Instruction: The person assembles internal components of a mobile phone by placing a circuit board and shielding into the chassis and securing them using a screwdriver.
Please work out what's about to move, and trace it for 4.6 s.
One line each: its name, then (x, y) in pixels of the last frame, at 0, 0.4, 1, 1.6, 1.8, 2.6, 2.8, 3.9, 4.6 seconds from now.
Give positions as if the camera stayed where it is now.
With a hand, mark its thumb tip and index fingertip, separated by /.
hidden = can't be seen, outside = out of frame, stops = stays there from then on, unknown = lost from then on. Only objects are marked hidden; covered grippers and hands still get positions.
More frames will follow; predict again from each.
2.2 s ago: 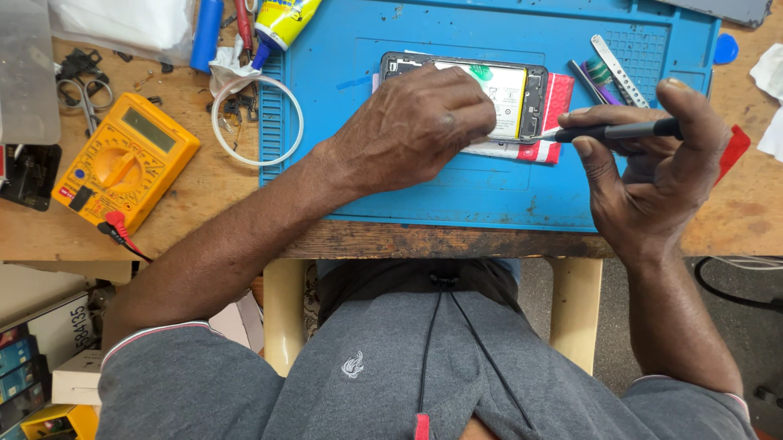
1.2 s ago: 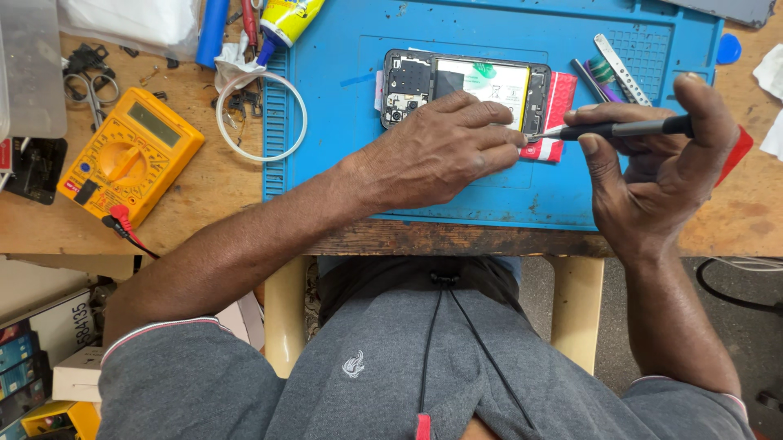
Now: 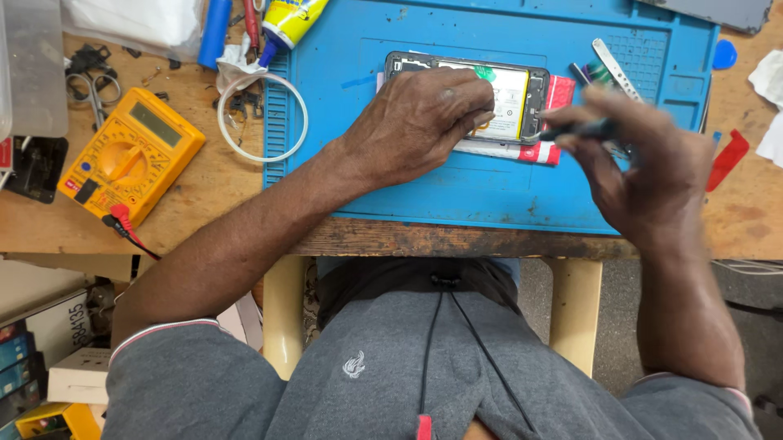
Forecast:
black and silver precision screwdriver: (582, 130) (581, 138) (590, 122) (637, 97) (606, 94) (603, 90) (620, 97) (613, 97) (662, 73)
left hand: (488, 118)/(477, 110) (491, 109)/(470, 108) (491, 110)/(468, 112) (476, 71)/(479, 106) (470, 69)/(472, 108) (472, 75)/(477, 107) (470, 69)/(477, 104) (477, 80)/(482, 110) (482, 92)/(500, 76)
right hand: (564, 143)/(605, 96) (559, 144)/(605, 99) (556, 133)/(614, 88) (592, 118)/(702, 85) (582, 106)/(704, 74) (588, 100)/(729, 62) (591, 105)/(739, 71) (596, 103)/(730, 67) (624, 86)/(749, 32)

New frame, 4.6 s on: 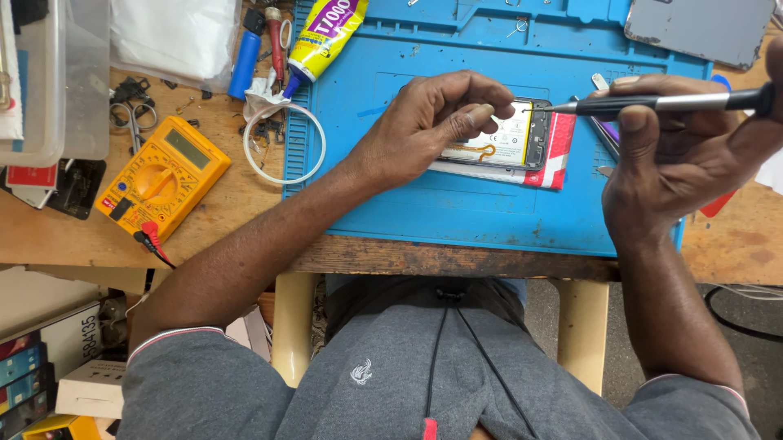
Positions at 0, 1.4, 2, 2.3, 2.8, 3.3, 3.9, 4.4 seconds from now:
black and silver precision screwdriver: (655, 104) (625, 73) (627, 68) (633, 70) (638, 78) (634, 79) (614, 93) (609, 98)
left hand: (489, 118)/(505, 103) (469, 184)/(497, 107) (510, 169)/(530, 96) (507, 172)/(530, 97) (492, 177)/(509, 96) (491, 176)/(509, 96) (490, 178)/(513, 100) (488, 172)/(514, 103)
right hand: (621, 114)/(730, 70) (619, 75)/(690, 28) (620, 82)/(690, 28) (626, 91)/(703, 37) (625, 99)/(699, 50) (624, 99)/(694, 52) (594, 96)/(671, 57) (589, 96)/(663, 61)

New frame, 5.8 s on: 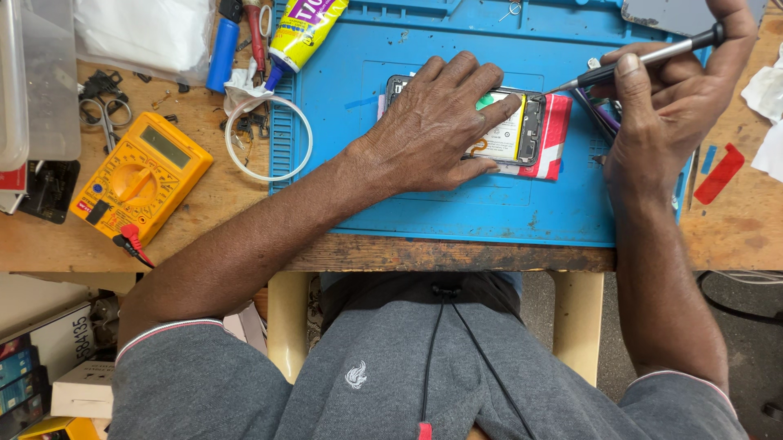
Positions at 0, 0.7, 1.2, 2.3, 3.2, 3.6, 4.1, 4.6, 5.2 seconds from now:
black and silver precision screwdriver: (634, 65) (594, 73) (597, 63) (598, 67) outside outside (647, 57) (636, 57) (635, 58)
left hand: (485, 169)/(515, 96) (500, 269)/(520, 174) (403, 161)/(409, 66) (402, 162)/(402, 67) stops
right hand: (628, 87)/(705, 24) (560, 83)/(605, 32) (574, 74)/(625, 19) (562, 80)/(619, 23) outside outside (639, 56)/(711, 4) (628, 57)/(695, 7) (626, 59)/(700, 8)

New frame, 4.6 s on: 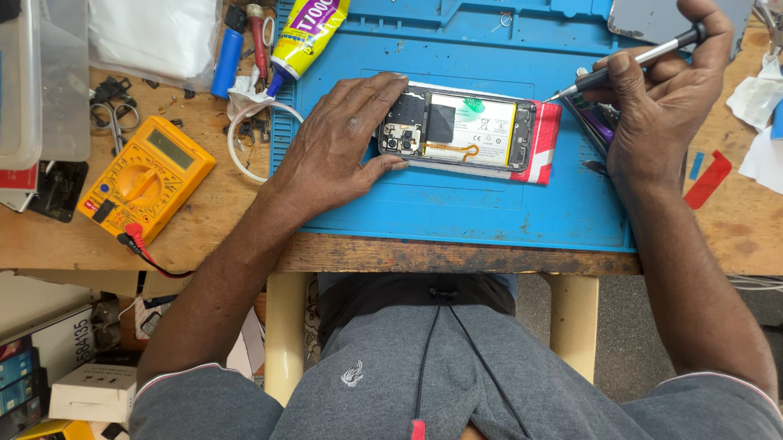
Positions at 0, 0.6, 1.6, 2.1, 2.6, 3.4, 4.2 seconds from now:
black and silver precision screwdriver: (623, 67) (622, 68) (589, 78) (583, 78) (587, 69) (669, 45) (525, 37)
left hand: (401, 170)/(399, 79) (401, 170)/(398, 79) (402, 170)/(401, 79) (401, 169)/(400, 80) (401, 168)/(402, 78) (397, 170)/(390, 77) (330, 46)/outside
right hand: (615, 67)/(676, 21) (613, 69)/(680, 22) (565, 85)/(613, 36) (570, 78)/(614, 36) (563, 81)/(616, 28) (614, 54)/(635, 8) (529, 49)/(507, 11)

